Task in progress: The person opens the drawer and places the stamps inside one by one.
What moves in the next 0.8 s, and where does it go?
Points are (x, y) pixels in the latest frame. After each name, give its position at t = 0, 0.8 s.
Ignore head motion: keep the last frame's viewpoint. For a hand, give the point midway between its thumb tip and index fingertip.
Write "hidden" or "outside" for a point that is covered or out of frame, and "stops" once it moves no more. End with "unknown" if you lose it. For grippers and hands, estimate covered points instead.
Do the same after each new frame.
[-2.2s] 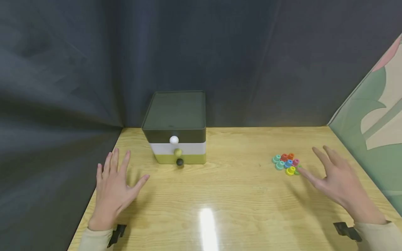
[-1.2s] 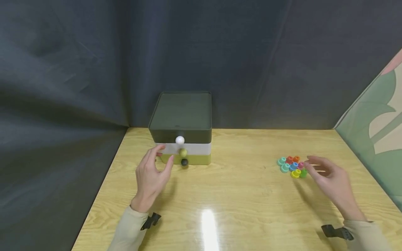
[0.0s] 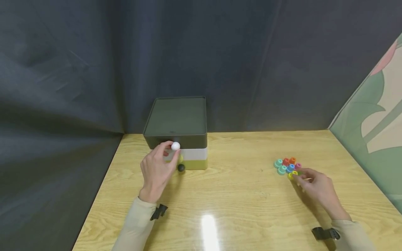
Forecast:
dark green drawer with white knob: (176, 142) (174, 152)
left hand: (181, 147) (178, 159)

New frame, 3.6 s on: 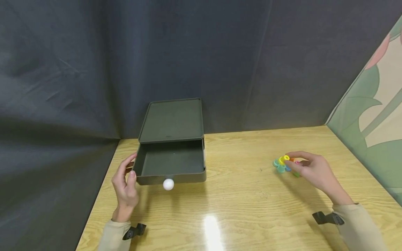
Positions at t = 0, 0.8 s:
yellow stamp: (284, 160) (270, 149)
right hand: (291, 159) (277, 149)

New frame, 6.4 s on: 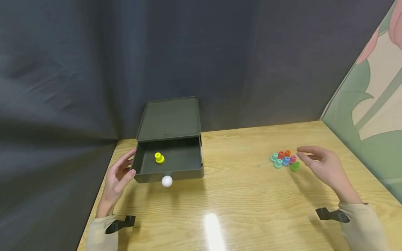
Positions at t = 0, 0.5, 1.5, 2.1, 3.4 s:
green stamp: (295, 166) (295, 166) (296, 166) (297, 160) (252, 140)
right hand: (301, 152) (303, 162) (302, 165) (304, 158) (259, 138)

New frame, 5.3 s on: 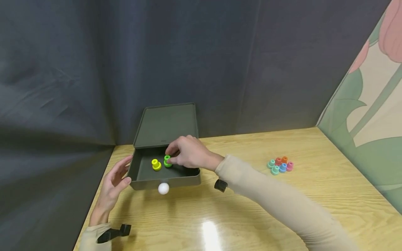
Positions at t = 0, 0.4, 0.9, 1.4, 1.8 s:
right hand: (171, 160) (169, 162) (170, 163) (170, 159) (176, 153)

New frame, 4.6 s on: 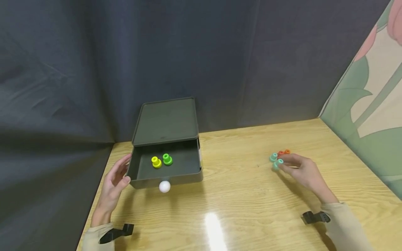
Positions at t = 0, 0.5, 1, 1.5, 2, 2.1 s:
light turquoise stamp: (278, 165) (272, 156) (261, 148) (248, 146) (233, 142) (230, 143)
right hand: (283, 162) (279, 153) (267, 145) (254, 141) (238, 139) (234, 140)

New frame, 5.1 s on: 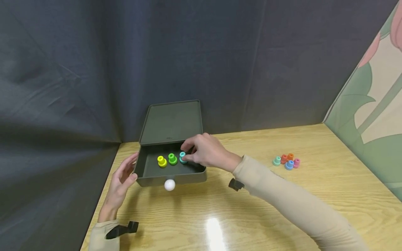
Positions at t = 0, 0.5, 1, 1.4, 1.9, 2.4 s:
left hand: (141, 163) (141, 164) (149, 174) (168, 186) (174, 186) (175, 186)
right hand: (186, 156) (190, 151) (208, 142) (228, 139) (247, 150) (257, 162)

